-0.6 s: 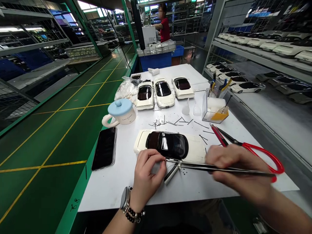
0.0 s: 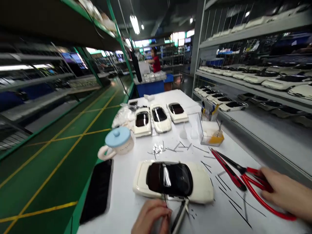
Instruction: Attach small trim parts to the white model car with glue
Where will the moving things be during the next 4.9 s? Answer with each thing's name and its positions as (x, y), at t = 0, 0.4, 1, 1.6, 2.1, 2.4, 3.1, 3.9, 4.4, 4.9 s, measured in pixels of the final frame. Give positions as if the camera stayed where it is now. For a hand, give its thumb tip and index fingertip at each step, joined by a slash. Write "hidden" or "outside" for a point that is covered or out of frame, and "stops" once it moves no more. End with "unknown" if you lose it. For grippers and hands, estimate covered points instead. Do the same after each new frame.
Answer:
metal tweezers: hidden hidden hidden (240, 222) (244, 227) (218, 176) (197, 135) (237, 201) (210, 213) (208, 218)
red-handled scissors: (253, 180) hidden hidden (220, 192) (221, 195) (238, 190) (265, 182) stops
small translucent glue bottle: (183, 133) (183, 133) (183, 133) (183, 133) (183, 133) (183, 133) (183, 133) (213, 195) (194, 203) (192, 206)

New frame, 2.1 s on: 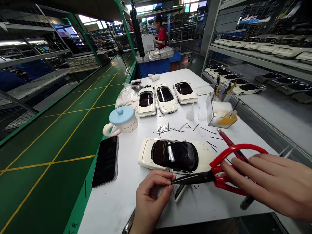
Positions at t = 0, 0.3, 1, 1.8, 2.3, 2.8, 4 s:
metal tweezers: (251, 199) (226, 154) (205, 115) (249, 176) (215, 185) (212, 189) (212, 192)
red-handled scissors: (223, 172) (241, 168) (267, 163) stops
small translucent glue bottle: (190, 114) (190, 114) (190, 114) (222, 169) (199, 175) (197, 177) (197, 178)
small black trim strip: (172, 179) (174, 174) (173, 174) (169, 173) (172, 174) stops
left hand: (169, 185)/(170, 185) (163, 190)/(164, 208) (163, 186)/(167, 198) (157, 181)/(168, 176) (159, 185)/(170, 182) (160, 185)/(170, 185) (160, 186)/(171, 186)

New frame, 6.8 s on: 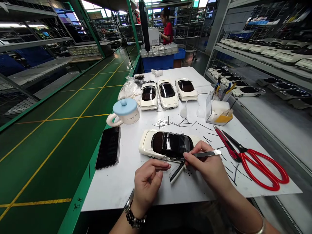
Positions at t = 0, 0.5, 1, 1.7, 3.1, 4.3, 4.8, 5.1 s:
metal tweezers: (197, 155) (198, 157) (195, 156) (196, 160) (195, 161) (189, 156) (185, 152) (188, 154)
left hand: (161, 171)/(161, 186) (166, 159)/(166, 149) (167, 154)/(168, 144) stops
right hand: (184, 153)/(193, 157) (188, 155)/(196, 158) (185, 156)/(191, 159) (187, 158)/(192, 161) (185, 158)/(190, 162) (183, 154)/(186, 159) stops

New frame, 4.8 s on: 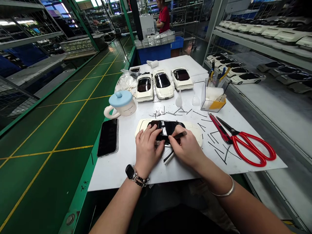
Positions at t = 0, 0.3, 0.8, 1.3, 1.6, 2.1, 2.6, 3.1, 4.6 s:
metal tweezers: (176, 136) (179, 137) (179, 137) (178, 138) (177, 138) outside (241, 84) (237, 167) (201, 147)
thin dark stick: hidden hidden hidden hidden hidden hidden hidden (197, 158) (178, 140)
left hand: (162, 140)/(162, 131) (162, 140)/(162, 131) (162, 141)/(162, 131) (162, 140)/(162, 131) (162, 140)/(162, 131) (161, 143)/(161, 130) (156, 141)/(155, 131) (147, 140)/(148, 136) (101, 138)/(93, 134)
right hand: (173, 137)/(175, 140) (174, 136)/(177, 140) (174, 137)/(177, 139) (173, 138)/(176, 141) (172, 138)/(176, 141) (309, 72)/(292, 68) (225, 89)/(223, 85) (212, 149)/(220, 146) (188, 140)/(190, 137)

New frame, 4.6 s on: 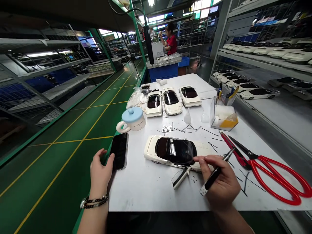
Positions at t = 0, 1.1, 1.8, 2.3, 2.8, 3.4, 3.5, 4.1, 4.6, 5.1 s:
left hand: (113, 153)/(106, 147) (108, 162)/(113, 161) (110, 164)/(115, 161) (116, 163)/(122, 160) (111, 163)/(118, 161) (110, 163)/(115, 158) (112, 163)/(116, 158) (110, 160)/(109, 155) (112, 160)/(112, 155) (110, 159)/(110, 154)

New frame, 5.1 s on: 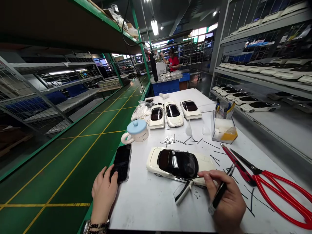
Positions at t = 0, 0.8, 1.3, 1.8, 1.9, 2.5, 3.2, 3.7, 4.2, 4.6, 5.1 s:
metal tweezers: (222, 189) (221, 189) (221, 189) (222, 189) (222, 189) (222, 189) (222, 188) (225, 189) (301, 118) (269, 108) (248, 153)
thin dark stick: (194, 175) (194, 175) (194, 175) (195, 175) (195, 175) (195, 176) (194, 175) (198, 176) (265, 112) (243, 118) hidden
left hand: (114, 171)/(114, 165) (116, 167)/(113, 161) (119, 172)/(124, 171) (116, 173)/(121, 174) (116, 174)/(121, 174) (113, 170)/(116, 166) (130, 168)/(126, 158) (129, 167)/(123, 158) (129, 168)/(118, 157) stops
right hand: (205, 178)/(209, 175) (205, 177)/(208, 175) (206, 178)/(210, 175) (206, 177)/(209, 174) (206, 178)/(210, 175) (206, 178)/(210, 174) (205, 177)/(209, 175) (210, 176)/(212, 175) (282, 105)/(288, 98) (256, 107)/(256, 102) (228, 151)/(230, 142)

